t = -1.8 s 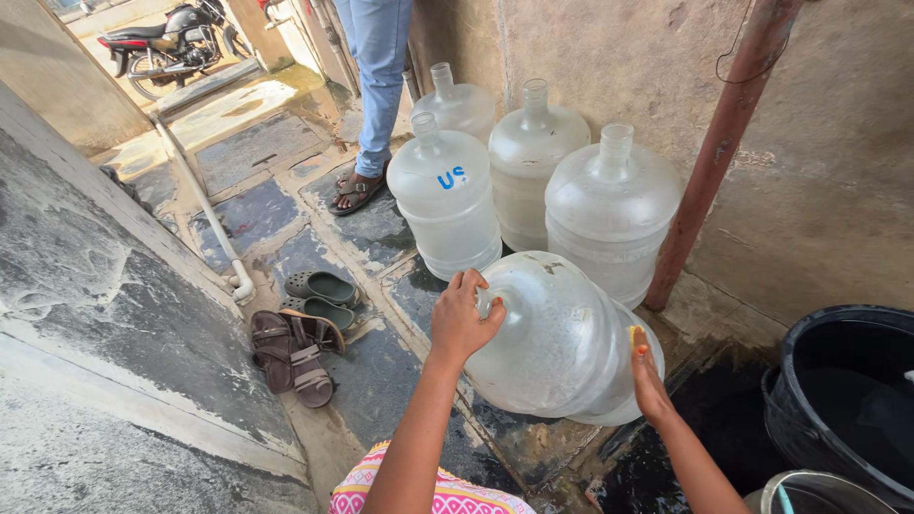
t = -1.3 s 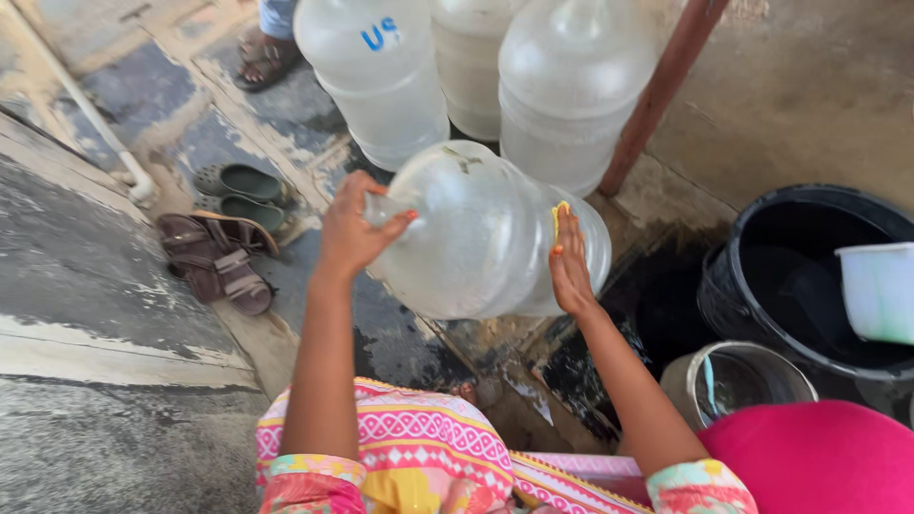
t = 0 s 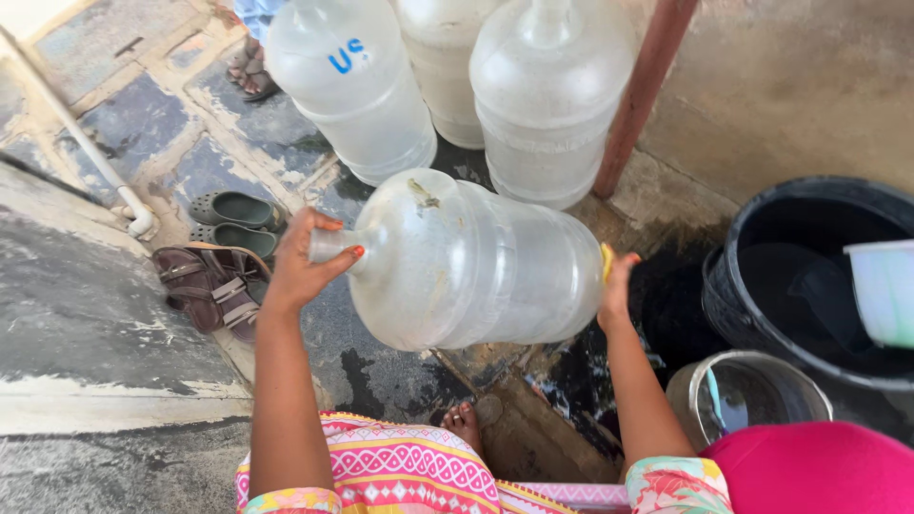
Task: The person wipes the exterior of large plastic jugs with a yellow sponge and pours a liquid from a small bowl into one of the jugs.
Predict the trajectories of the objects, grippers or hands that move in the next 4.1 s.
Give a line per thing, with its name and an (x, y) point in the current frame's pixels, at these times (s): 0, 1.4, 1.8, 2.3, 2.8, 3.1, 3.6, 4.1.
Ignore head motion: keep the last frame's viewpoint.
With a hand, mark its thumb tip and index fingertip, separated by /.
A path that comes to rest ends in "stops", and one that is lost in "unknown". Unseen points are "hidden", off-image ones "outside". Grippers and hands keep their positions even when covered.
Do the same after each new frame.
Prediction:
yellow sponge: (606, 261) (603, 281) (581, 262) (551, 237) (546, 257) (516, 238) (579, 269) (592, 316)
left hand: (358, 257)/(334, 237) (367, 240)/(337, 226) (369, 236)/(339, 222) (370, 233)/(337, 224) (380, 232)/(358, 220) (388, 237)/(368, 228) (373, 243)/(354, 236) (372, 238)/(353, 233)
right hand: (639, 256)/(603, 242) (581, 294)/(611, 266) (634, 295)/(584, 291) (554, 259)/(563, 232) (513, 303)/(547, 255) (512, 293)/(530, 232) (548, 294)/(578, 264) (648, 289)/(580, 283)

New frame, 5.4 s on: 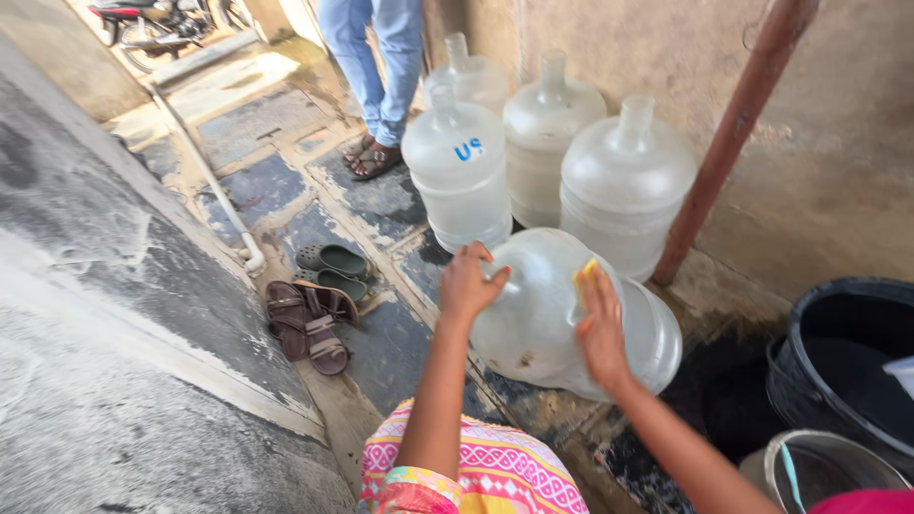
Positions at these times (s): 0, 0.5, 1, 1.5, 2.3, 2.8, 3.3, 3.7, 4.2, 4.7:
large clear plastic jug: (564, 314) (578, 329) (578, 329) (579, 330) (580, 316) (573, 320) (576, 321) (583, 322) stops
yellow sponge: (586, 277) (581, 237) (559, 285) (625, 267) (568, 327) (589, 300) (621, 270) (632, 267) (653, 264) (609, 281)
left hand: (506, 271)/(485, 259) (548, 278)/(522, 267) (532, 270)/(524, 269) (545, 308)/(534, 277) (554, 297)/(539, 273) (556, 294)/(538, 271) (585, 321)/(569, 277) (598, 332)/(590, 285) (599, 333)/(592, 291) (602, 326)/(589, 285)
right hand: (582, 311)/(587, 275) (593, 234)/(575, 229) (545, 377)/(551, 293) (649, 309)/(623, 265) (565, 415)/(548, 341) (585, 376)/(574, 311) (616, 333)/(614, 276) (628, 324)/(628, 270) (661, 294)/(656, 258) (593, 363)/(603, 291)

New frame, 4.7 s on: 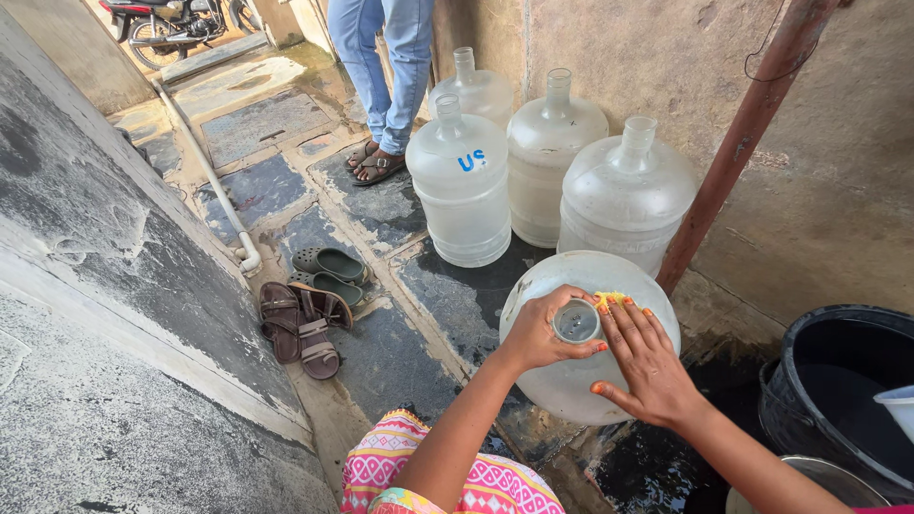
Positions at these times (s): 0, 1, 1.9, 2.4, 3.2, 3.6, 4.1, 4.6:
large clear plastic jug: (588, 337) (568, 330) (568, 321) (566, 319) (545, 310) (533, 307) (540, 312) (548, 338)
yellow sponge: (610, 301) (603, 314) (603, 298) (616, 256) (609, 287) (607, 317) (634, 383) (650, 357)
left hand: (602, 347)/(590, 304) (576, 334)/(568, 293) (573, 325)/(564, 286) (548, 307)/(542, 278) (502, 306)/(500, 274) (463, 294)/(471, 270) (464, 299)/(474, 270) (473, 268)/(464, 265)
right hand: (591, 384)/(604, 311) (583, 398)/(589, 321) (598, 364)/(594, 306) (644, 252)/(615, 250) (633, 306)/(616, 286) (605, 323)/(613, 311) (677, 350)/(625, 364) (667, 326)/(649, 341)

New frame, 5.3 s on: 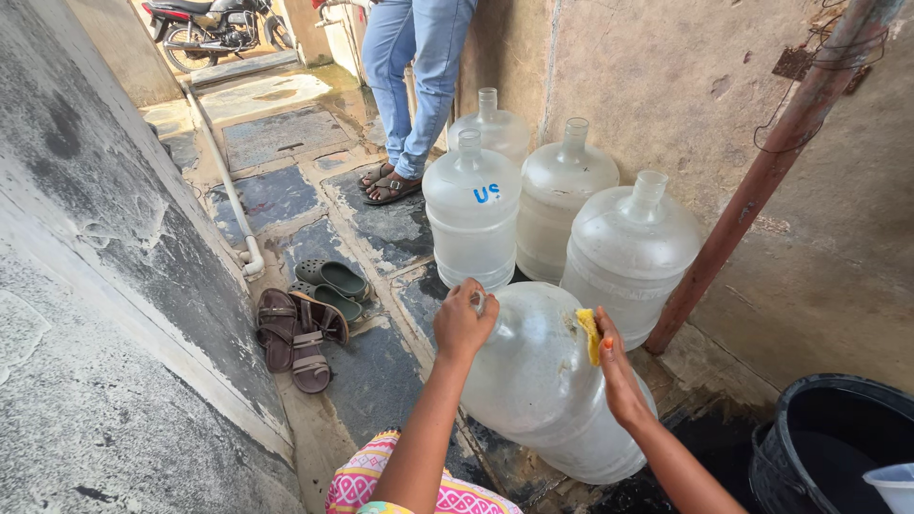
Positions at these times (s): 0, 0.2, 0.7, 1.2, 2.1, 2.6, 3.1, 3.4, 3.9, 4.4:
large clear plastic jug: (550, 377) (551, 380) (552, 378) (549, 372) (554, 373) (554, 370) (568, 372) (554, 369) stops
yellow sponge: (588, 333) (595, 350) (548, 339) (548, 299) stops
left hand: (491, 298)/(480, 294) (497, 298)/(485, 295) (513, 306)/(508, 300) (506, 298)/(501, 296) (505, 299)/(500, 300) (504, 298)/(499, 297) (514, 296)/(509, 299) (506, 296)/(501, 297) (500, 296)/(495, 295) (509, 296)/(502, 295)
right hand: (609, 342)/(605, 309) (611, 354)/(610, 319) (543, 383)/(541, 331) (544, 318)/(547, 288) (546, 315)/(544, 293) (544, 315)/(544, 293) (554, 314)/(556, 289) (550, 316)/(553, 288) (538, 319)/(544, 288) (542, 319)/(549, 289)

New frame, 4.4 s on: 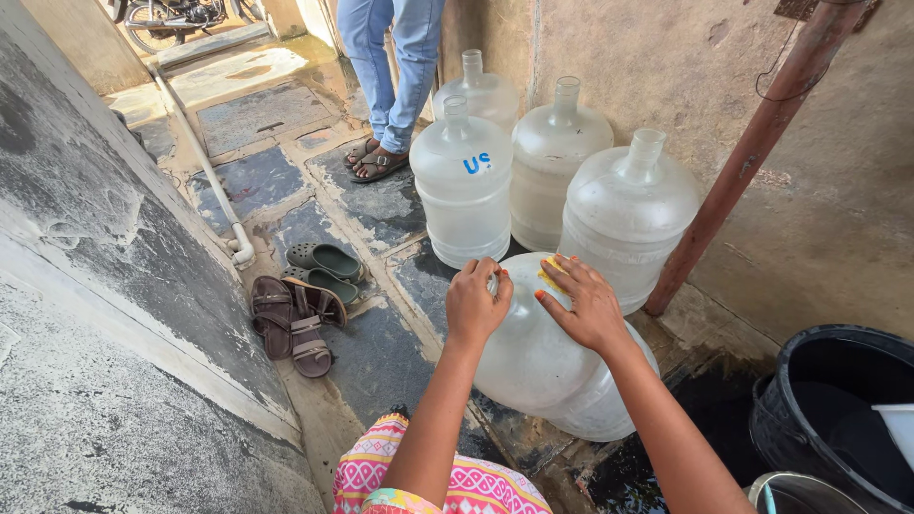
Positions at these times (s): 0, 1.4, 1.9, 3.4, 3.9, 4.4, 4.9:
yellow sponge: (551, 273) (554, 268) (536, 305) (589, 297) (582, 303) (570, 316) (573, 320)
left hand: (505, 273)/(497, 272) (516, 290)/(507, 283) (509, 282)/(500, 276) (521, 288)/(512, 281) stops
right hand: (540, 295)/(545, 263) (543, 296)/(547, 262) (497, 375)/(521, 309) (591, 338)/(584, 297) (586, 345)/(571, 303) (594, 358)/(557, 323) (601, 362)/(561, 327)

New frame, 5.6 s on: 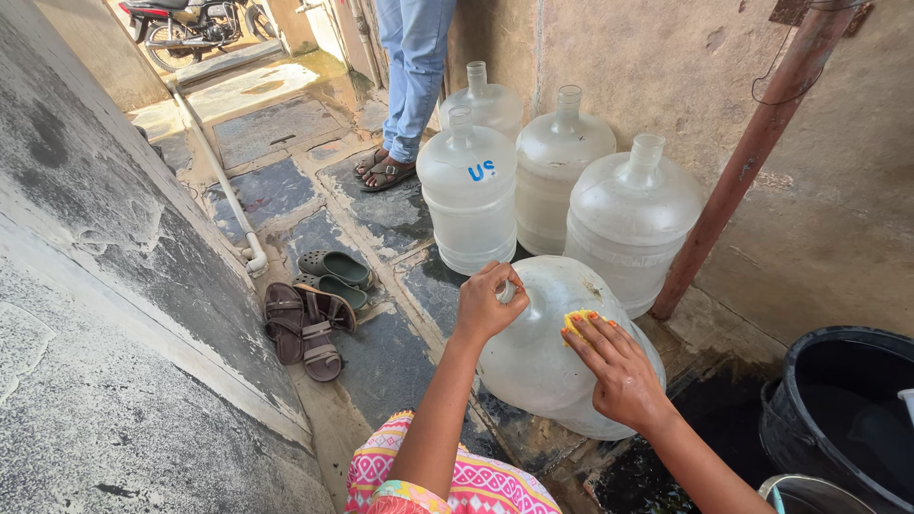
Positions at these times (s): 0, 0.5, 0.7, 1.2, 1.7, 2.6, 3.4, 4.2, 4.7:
large clear plastic jug: (566, 346) (567, 342) (565, 342) (569, 337) (560, 326) (560, 311) (564, 339) (568, 357) (566, 349)
yellow sponge: (577, 323) (581, 320) (579, 320) (548, 349) (589, 292) (638, 414) (588, 294) (583, 331) (579, 353)
left hand: (522, 291)/(515, 288) (524, 290)/(516, 285) (524, 291)/(516, 285) (527, 285)/(518, 279) (514, 287)/(505, 281) (490, 268)/(484, 267) (496, 269)/(491, 267) (571, 295)/(553, 283) (575, 295)/(545, 289)
right hand: (609, 370)/(567, 328) (610, 368)/(565, 325) (612, 369)/(566, 326) (550, 396)/(525, 356) (582, 331)/(587, 290) (682, 393)/(628, 392) (597, 342)/(587, 297) (552, 340)/(567, 280) (511, 416)/(551, 356)

